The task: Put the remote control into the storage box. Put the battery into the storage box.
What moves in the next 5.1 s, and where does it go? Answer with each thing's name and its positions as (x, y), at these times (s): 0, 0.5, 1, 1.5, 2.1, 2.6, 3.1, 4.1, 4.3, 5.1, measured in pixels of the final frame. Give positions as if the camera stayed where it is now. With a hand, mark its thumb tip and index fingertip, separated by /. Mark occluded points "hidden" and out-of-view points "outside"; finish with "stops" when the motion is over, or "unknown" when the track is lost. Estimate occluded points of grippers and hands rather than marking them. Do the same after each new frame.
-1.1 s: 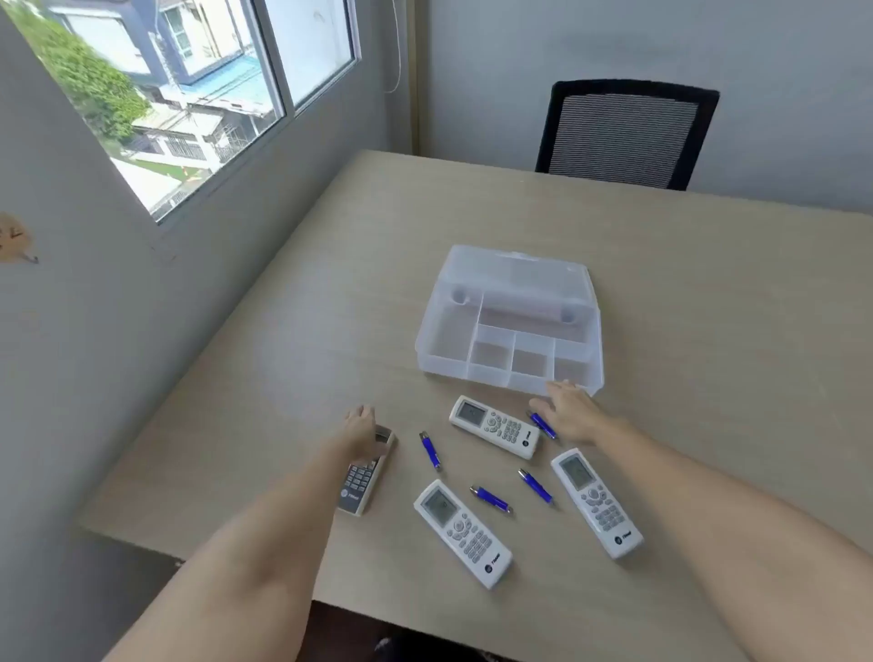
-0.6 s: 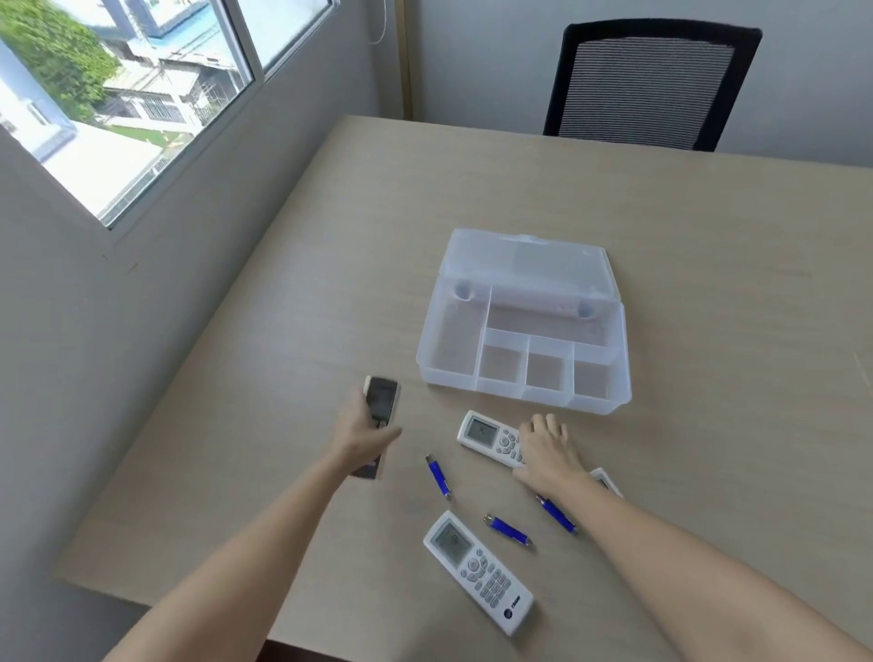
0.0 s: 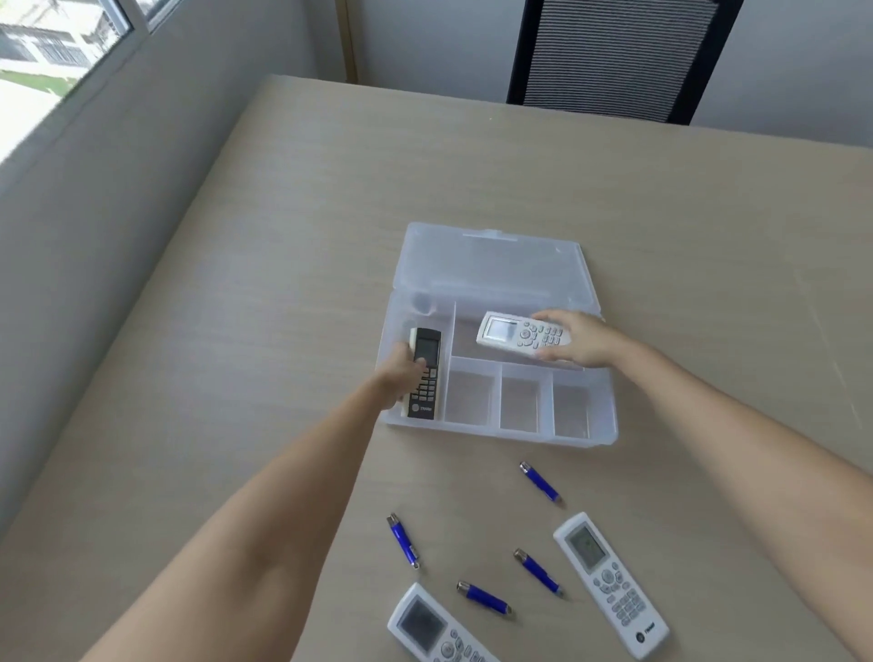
white remote control: (524, 334) (498, 353) (514, 364) (514, 364) (514, 364) hidden hidden hidden hidden hidden
white remote control: (447, 642) (447, 642) (447, 642) (460, 618) (507, 328) (504, 353) hidden hidden hidden hidden
white remote control: (610, 584) (610, 584) (610, 584) (604, 544) (654, 353) (583, 312) (497, 344) stops
blue battery: (404, 541) (404, 541) (404, 541) (404, 541) (404, 541) (404, 541) (404, 541) (422, 558) (480, 610) (475, 524)
blue battery: (540, 482) (540, 482) (540, 482) (540, 482) (540, 482) (540, 482) (540, 482) (548, 507) (550, 544) (585, 395)
blue battery: (484, 598) (484, 598) (484, 598) (484, 598) (484, 598) (484, 598) (484, 598) (484, 598) (491, 614) (474, 522)
blue battery: (539, 572) (539, 572) (539, 572) (539, 572) (539, 572) (539, 572) (539, 572) (539, 572) (539, 572) (574, 395)
left hand: (419, 359)/(416, 360) (429, 363)/(414, 369) (437, 543)/(449, 509) (418, 633)/(440, 573) (494, 320)/(493, 311) (485, 335)/(493, 333) (386, 333)/(383, 321) (409, 558)/(412, 550) (471, 607)/(472, 598) (448, 535)/(461, 539)
right hand: (536, 359)/(531, 324) (509, 352)/(496, 335) (616, 502)/(612, 485) (612, 584)/(621, 550) (654, 377)/(650, 355) (589, 341)/(592, 318) (509, 342)/(502, 326) (559, 515)/(549, 497) (552, 563)/(549, 549) (578, 403)/(587, 410)

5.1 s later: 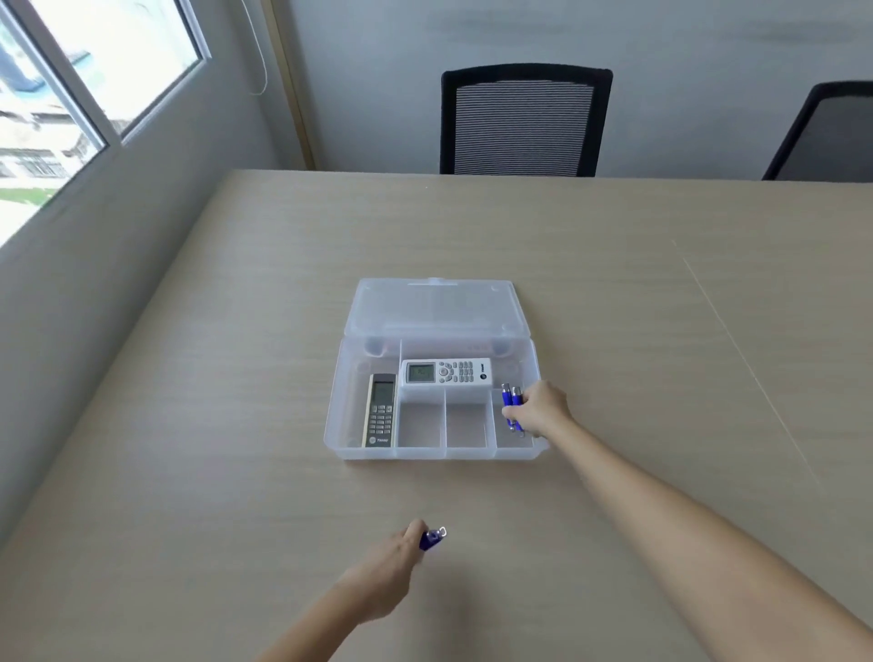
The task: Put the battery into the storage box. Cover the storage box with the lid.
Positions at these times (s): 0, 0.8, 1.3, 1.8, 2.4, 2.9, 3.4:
blue battery: (431, 539) (517, 411) hidden hidden hidden hidden hidden
blue battery: (518, 405) (524, 427) (524, 427) (524, 427) (524, 427) hidden hidden
blue battery: (431, 539) (513, 414) hidden hidden hidden hidden hidden
blue battery: (507, 405) (507, 425) (507, 425) (507, 425) (507, 425) hidden hidden
translucent storage box lid: (436, 308) (436, 308) (436, 308) (436, 308) (443, 268) (441, 383) (438, 388)
left hand: (408, 555)/(418, 555) (502, 406)/(509, 410) (504, 414)/(523, 420) (333, 407)/(302, 391) (353, 410)/(325, 393) (334, 382)/(352, 403) (401, 444)/(336, 416)
right hand: (513, 413)/(520, 418) (543, 416)/(538, 420) (541, 417)/(536, 421) (508, 360)/(518, 348) (512, 280)/(523, 292) (500, 402)/(546, 385) (485, 445)/(556, 392)

